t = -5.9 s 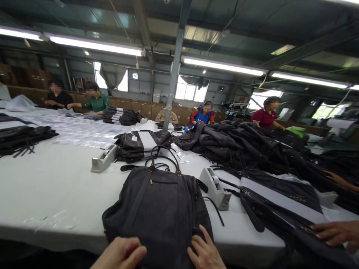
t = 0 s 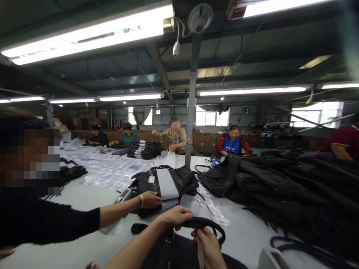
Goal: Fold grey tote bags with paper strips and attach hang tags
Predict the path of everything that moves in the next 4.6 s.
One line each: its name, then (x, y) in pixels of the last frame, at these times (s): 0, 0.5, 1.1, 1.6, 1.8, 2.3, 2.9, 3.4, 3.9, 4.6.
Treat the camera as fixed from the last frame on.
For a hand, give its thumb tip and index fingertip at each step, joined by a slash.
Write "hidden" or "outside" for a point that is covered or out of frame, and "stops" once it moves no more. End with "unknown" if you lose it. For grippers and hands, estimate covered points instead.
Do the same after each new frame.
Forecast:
dark grey tote bag: (179, 256) (172, 253) outside (193, 264) (193, 255) (184, 253) (188, 265) (191, 267) (188, 256) (187, 253)
white hang tag: (195, 224) (194, 218) (192, 210) (194, 204) (192, 202) (188, 201) (190, 203) (199, 204) (191, 196) (195, 190)
left hand: (196, 215)/(191, 222) (192, 216)/(190, 222) (199, 216)/(195, 225) (196, 204)/(194, 207) (195, 204)/(192, 207) (194, 205)/(194, 210) (197, 203)/(195, 209) (199, 201)/(195, 203) (190, 182)/(190, 186) (199, 192)/(196, 199)

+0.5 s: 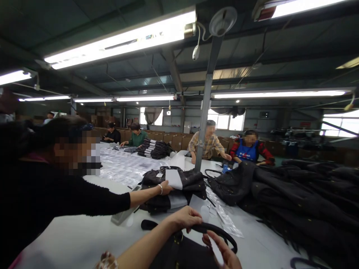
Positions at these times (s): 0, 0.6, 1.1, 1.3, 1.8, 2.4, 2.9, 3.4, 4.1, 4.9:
dark grey tote bag: (182, 256) outside outside (205, 261) (195, 258) outside outside (199, 261) (198, 258) outside
white hang tag: (205, 224) (204, 215) (206, 210) (204, 207) (200, 206) (203, 208) (212, 211) (204, 201) (207, 196) (209, 206)
left hand: (204, 222)/(201, 227) (211, 223)/(206, 231) (209, 210)/(206, 213) (207, 209)/(203, 212) (206, 211)/(206, 216) (210, 209)/(207, 215) (212, 207)/(207, 209) (202, 187)/(203, 190) (212, 199)/(208, 205) (213, 233)/(209, 219)

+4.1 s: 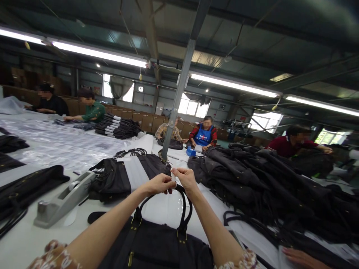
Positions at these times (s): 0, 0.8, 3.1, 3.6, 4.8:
dark grey tote bag: (156, 248) (153, 248) (135, 235) outside outside
left hand: (178, 181)/(173, 187) (174, 209)/(172, 196) unknown
right hand: (173, 167)/(172, 175) (178, 184)/(179, 188) (163, 175)/(170, 169) outside/(182, 252) outside

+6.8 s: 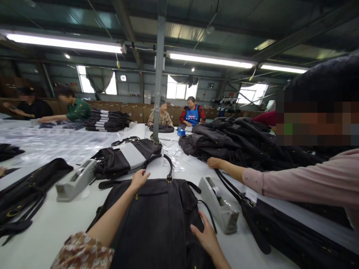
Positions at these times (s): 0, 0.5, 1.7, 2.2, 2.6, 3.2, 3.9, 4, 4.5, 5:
dark grey tote bag: (154, 224) (156, 205) hidden (147, 229) (143, 233) (146, 233) (137, 232) (137, 231) (140, 231) (154, 221)
long white paper strip: (152, 214) (161, 163) (159, 155) outside outside outside outside stops
left hand: (149, 172)/(147, 172) (157, 175)/(154, 174) (146, 161)/(143, 158) outside outside outside outside outside/(60, 262) (87, 236)/(86, 230) unknown

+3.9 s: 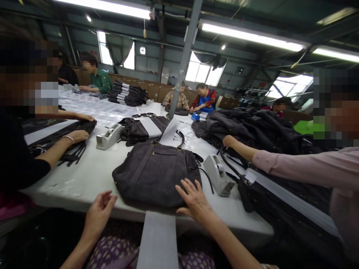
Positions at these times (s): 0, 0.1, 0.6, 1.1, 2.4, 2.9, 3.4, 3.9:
dark grey tote bag: (158, 176) (157, 176) (159, 176) (167, 176) (162, 172) (164, 172) (164, 171) (163, 169)
left hand: (119, 196)/(115, 192) (115, 185)/(109, 180) (126, 169)/(123, 168) unknown
right hand: (176, 210)/(174, 187) (188, 208)/(184, 186) (188, 203)/(188, 191) (210, 182)/(210, 183) (191, 182)/(199, 184) (188, 185)/(196, 184) (175, 192)/(180, 183) (179, 182)/(181, 181)

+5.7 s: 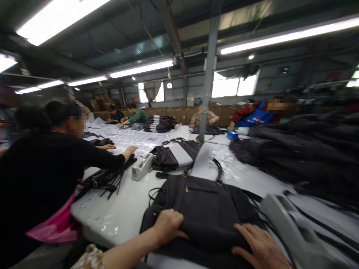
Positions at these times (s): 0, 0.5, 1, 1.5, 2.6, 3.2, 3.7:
dark grey tote bag: (199, 217) (196, 224) (191, 221) (189, 220) (190, 216) (190, 211) (193, 210)
left hand: (188, 239)/(180, 223) outside/(226, 246) (225, 254)/(230, 261) (225, 249)/(228, 249) (228, 236)/(225, 225) (226, 232)/(222, 219) (229, 250)/(225, 239)

